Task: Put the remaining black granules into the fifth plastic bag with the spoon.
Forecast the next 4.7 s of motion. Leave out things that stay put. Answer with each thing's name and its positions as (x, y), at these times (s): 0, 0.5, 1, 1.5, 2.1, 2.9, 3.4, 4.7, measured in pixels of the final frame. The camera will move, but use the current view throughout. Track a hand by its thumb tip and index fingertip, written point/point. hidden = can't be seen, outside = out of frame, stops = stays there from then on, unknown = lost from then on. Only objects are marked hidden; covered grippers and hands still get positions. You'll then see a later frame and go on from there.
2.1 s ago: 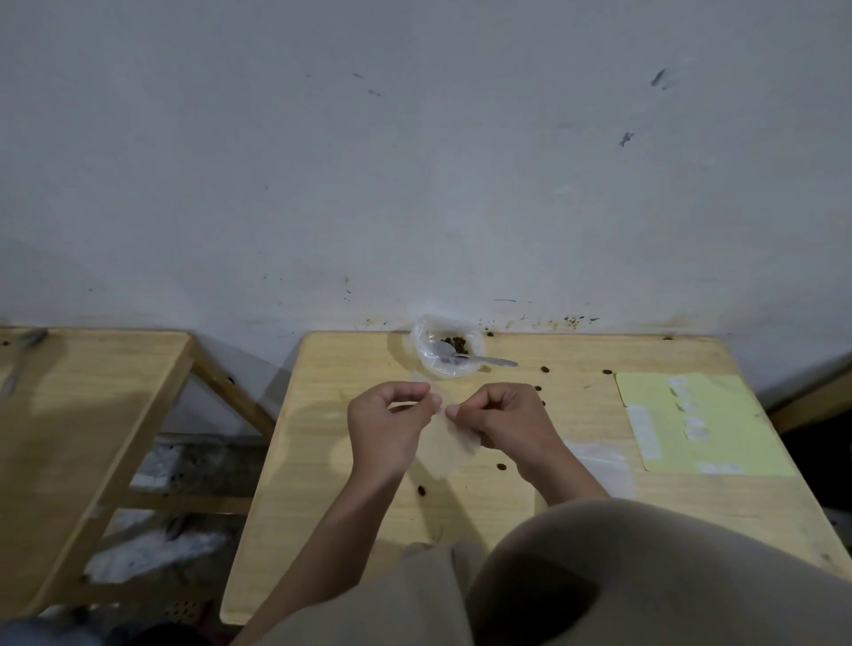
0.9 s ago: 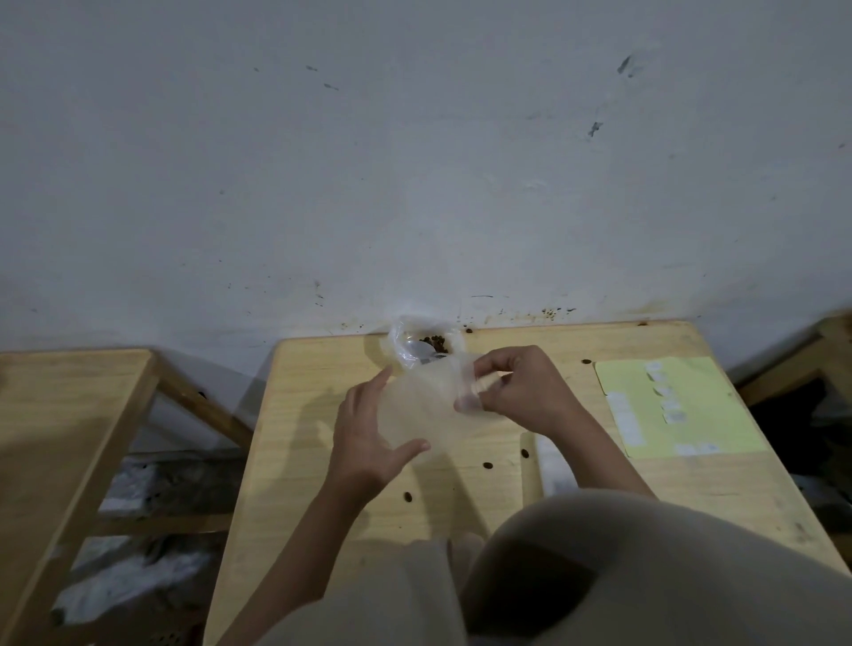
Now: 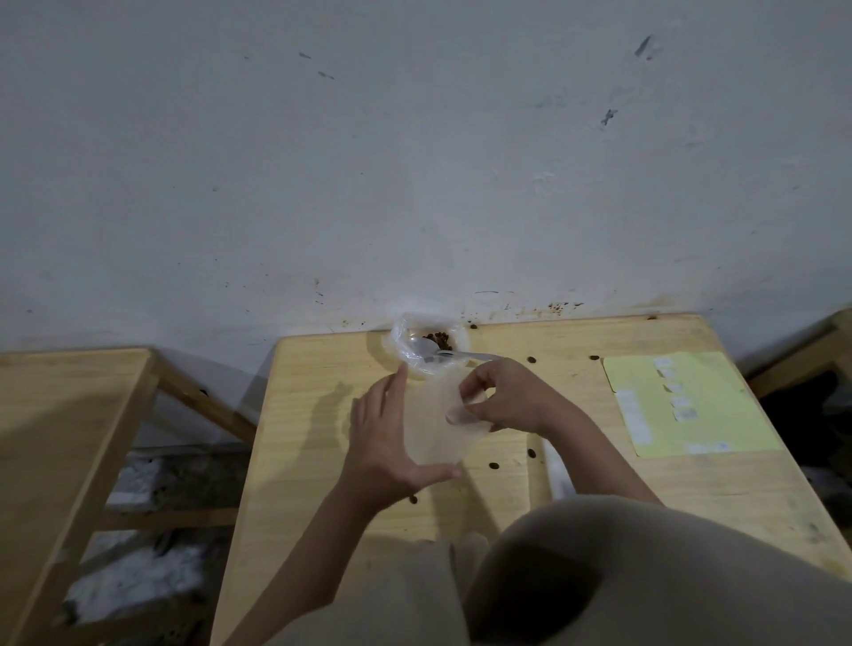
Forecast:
transparent zip plastic bag: (437, 424) (416, 409) (413, 386) (424, 384) (422, 380) (414, 395) (424, 391) (414, 395)
metal spoon: (457, 354) (457, 354) (454, 328) (476, 333) (474, 352) (484, 342) (482, 337) (489, 346)
left hand: (465, 469)/(403, 363) (449, 423)/(409, 359) (446, 391)/(405, 332) (454, 405)/(416, 330) (454, 395)/(415, 327) (448, 401)/(402, 332) (457, 408)/(412, 338) (450, 406)/(405, 338)
right hand: (444, 413)/(456, 398) (495, 352)/(510, 351) (458, 324)/(457, 327) (490, 326)/(483, 327) (489, 354)/(480, 350) (513, 334)/(498, 334) (495, 333)/(488, 333) (516, 344)/(501, 344)

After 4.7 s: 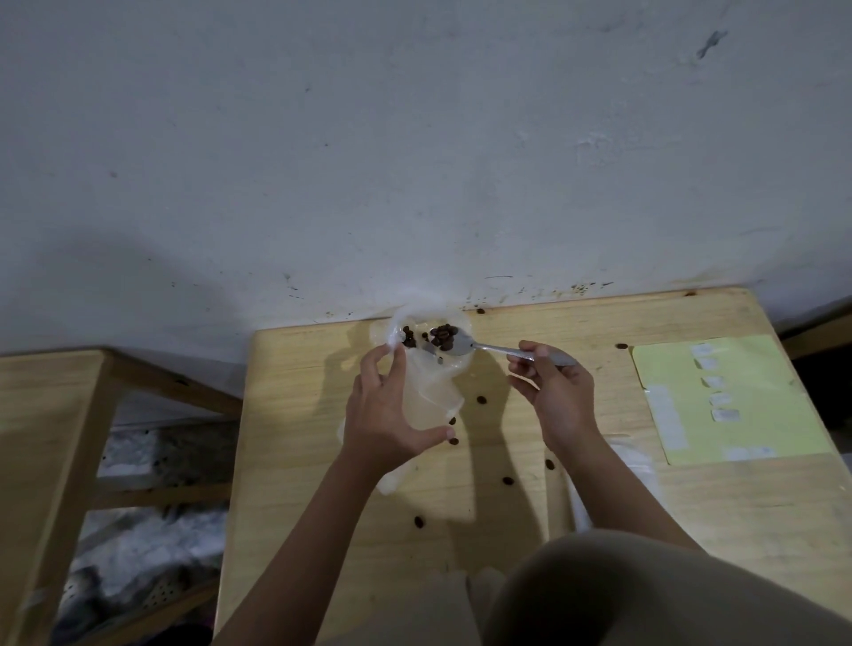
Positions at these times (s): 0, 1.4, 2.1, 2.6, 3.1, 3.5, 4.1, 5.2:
metal spoon: (503, 352) (476, 363) (495, 354) (489, 345) (468, 354) (466, 354) (487, 355) (472, 347)
right hand: (536, 348)/(518, 349) (492, 366)/(483, 362) (529, 352)/(511, 352) (518, 342)/(503, 340) (488, 352)/(476, 350) (487, 356)/(474, 352) (524, 346)/(506, 349) (502, 340)/(486, 341)

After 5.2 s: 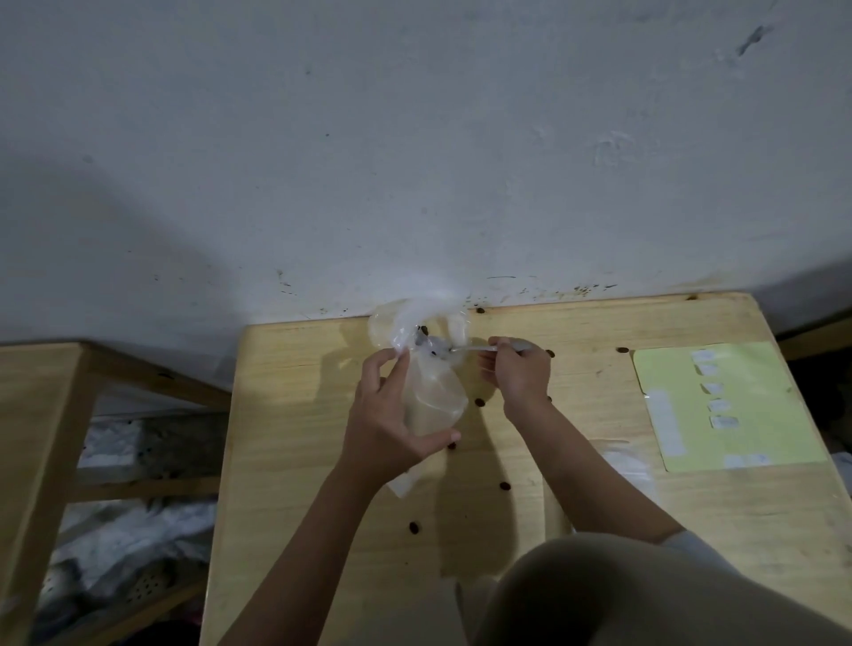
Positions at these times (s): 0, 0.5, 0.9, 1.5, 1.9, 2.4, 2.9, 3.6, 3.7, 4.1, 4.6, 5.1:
transparent zip plastic bag: (425, 417) (422, 406) (407, 415) (408, 425) (404, 426) (405, 425) (412, 426) (411, 427) (411, 426) (409, 422) (410, 419) (418, 415)
metal spoon: (473, 349) (465, 344) (469, 347) (484, 351) (490, 352) (495, 347) (465, 349) (451, 352) (453, 351) (490, 351) (484, 334) (465, 332)
left hand: (462, 435)/(407, 353) (459, 412)/(403, 333) (445, 412)/(381, 341) (446, 424)/(382, 352) (443, 427)/(379, 351) (444, 435)/(383, 352) (451, 445)/(395, 362) (445, 443)/(389, 360) (445, 441)/(388, 361) (446, 431)/(387, 358) (448, 427)/(389, 357) (455, 416)/(393, 341)
right hand: (503, 342)/(487, 343) (483, 348)/(473, 343) (497, 352)/(485, 348) (512, 355)/(500, 353) (527, 351)/(510, 351) (527, 341)/(513, 340) (487, 342)/(475, 344) (481, 348)/(469, 347) (483, 348)/(471, 347) (527, 344)/(511, 346) (505, 332)/(492, 328) (490, 322)/(474, 324)

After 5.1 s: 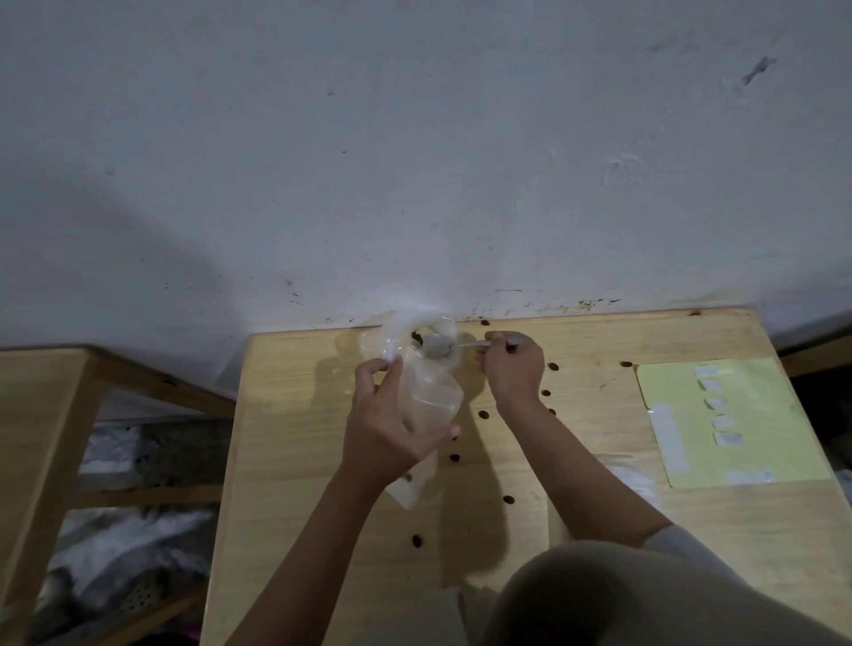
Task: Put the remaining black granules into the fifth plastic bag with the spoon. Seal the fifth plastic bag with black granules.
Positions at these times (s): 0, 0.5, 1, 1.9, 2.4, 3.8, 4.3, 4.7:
transparent zip plastic bag: (423, 426) (415, 426) (415, 426) (404, 433) (398, 429) (426, 501) (512, 564) (567, 586)
metal spoon: (470, 344) (461, 355) (473, 351) (473, 376) (506, 347) (501, 383) stops
left hand: (461, 428)/(399, 352) (453, 419)/(387, 351) (453, 419)/(387, 345) (444, 432)/(378, 357) (438, 428)/(371, 357) (482, 495)/(393, 407) (477, 501)/(476, 504) (527, 515)/(525, 543)
right hand: (495, 334)/(479, 336) (472, 361)/(468, 357) (498, 355)/(486, 351) (504, 364)/(488, 367) (540, 352)/(528, 346) (499, 451)/(485, 455) (561, 508)/(558, 520) (611, 514)/(614, 539)

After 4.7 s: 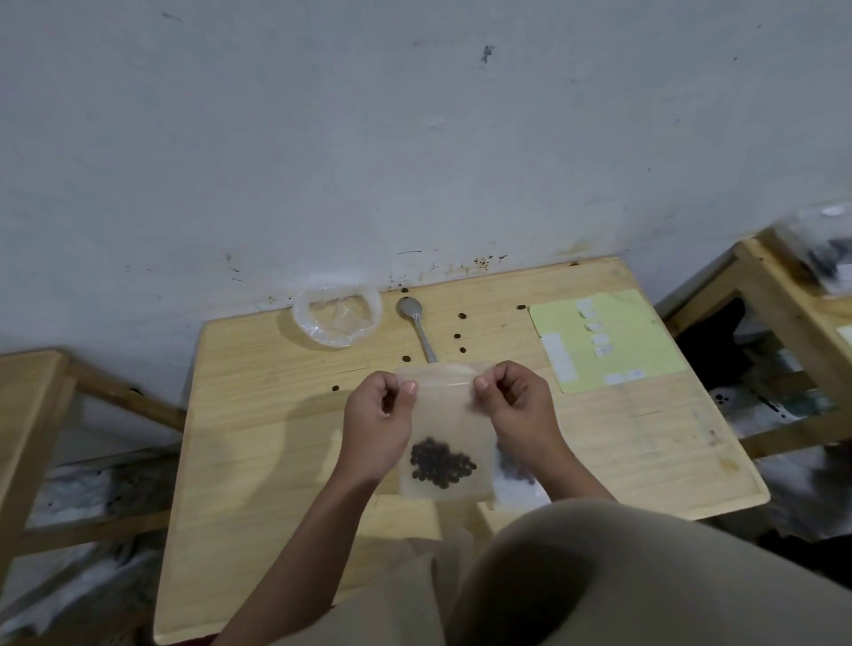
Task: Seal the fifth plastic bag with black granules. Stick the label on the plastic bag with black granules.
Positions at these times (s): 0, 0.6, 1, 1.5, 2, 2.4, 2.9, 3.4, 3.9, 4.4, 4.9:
transparent zip plastic bag: (446, 432) (490, 404) (496, 400) (499, 417) (513, 432) (519, 437) (524, 405) (518, 370) (511, 360) (438, 377) (278, 418)
small white sticker label: (584, 304) (584, 304) (584, 304) (584, 304) (584, 304) (584, 304) (584, 304) (583, 299) (570, 290) (439, 344) (260, 386)
left hand: (410, 382)/(408, 400) (489, 382)/(488, 375) (497, 376)/(496, 373) (484, 376)/(481, 385) (486, 380)/(497, 387) (493, 393)/(499, 405) (512, 383)/(511, 349) (508, 355)/(514, 319) (505, 342)/(501, 308) (431, 353)/(428, 328) (231, 384)/(231, 369)
right hand: (477, 378)/(478, 392) (505, 372)/(506, 380) (507, 372)/(509, 378) (520, 362)/(521, 378) (535, 367)/(532, 383) (541, 384)/(545, 382) (570, 339)/(571, 339) (592, 300)/(586, 300) (569, 291)/(581, 287) (435, 345)/(459, 340) (290, 382)/(298, 374)

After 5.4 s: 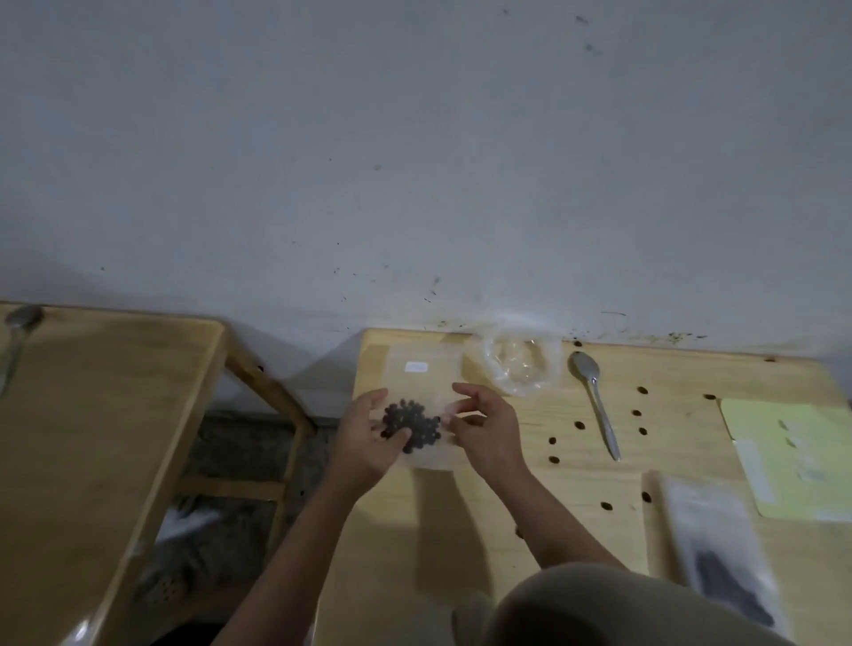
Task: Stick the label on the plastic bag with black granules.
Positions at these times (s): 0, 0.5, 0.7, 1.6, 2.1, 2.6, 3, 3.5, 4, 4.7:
transparent zip plastic bag: (417, 405) (400, 385) (397, 381) (395, 383) (395, 383) (395, 383) (395, 383) (395, 383) (395, 383) hidden
small white sticker label: (417, 366) (401, 351) (400, 352) (400, 352) (400, 352) (400, 352) (400, 352) (400, 352) (400, 352) hidden
transparent plastic bag with black granules: (722, 559) (722, 559) (722, 559) (711, 546) (767, 503) (756, 467) (762, 471) (733, 498) (558, 466) (406, 385)
small white sticker label: (805, 429) (805, 429) (805, 429) (805, 429) (805, 429) (793, 420) (812, 435) (733, 468) (550, 430) (407, 350)
left hand: (407, 429)/(385, 391) (403, 410)/(376, 381) (431, 430)/(406, 393) (723, 557)/(686, 514) (752, 502)/(756, 448) (747, 459)/(737, 414) (747, 466)/(756, 407) (736, 472)/(734, 446) (538, 432)/(527, 406) (398, 417)/(370, 386)
right hand: (443, 419)/(449, 389) (426, 394)/(437, 370) (469, 419)/(476, 395) (748, 560)/(752, 555) (823, 468)/(814, 463) (801, 424)/(792, 422) (811, 431)/(825, 438) (744, 468)/(766, 477) (594, 464)/(620, 445) (426, 398)/(442, 373)

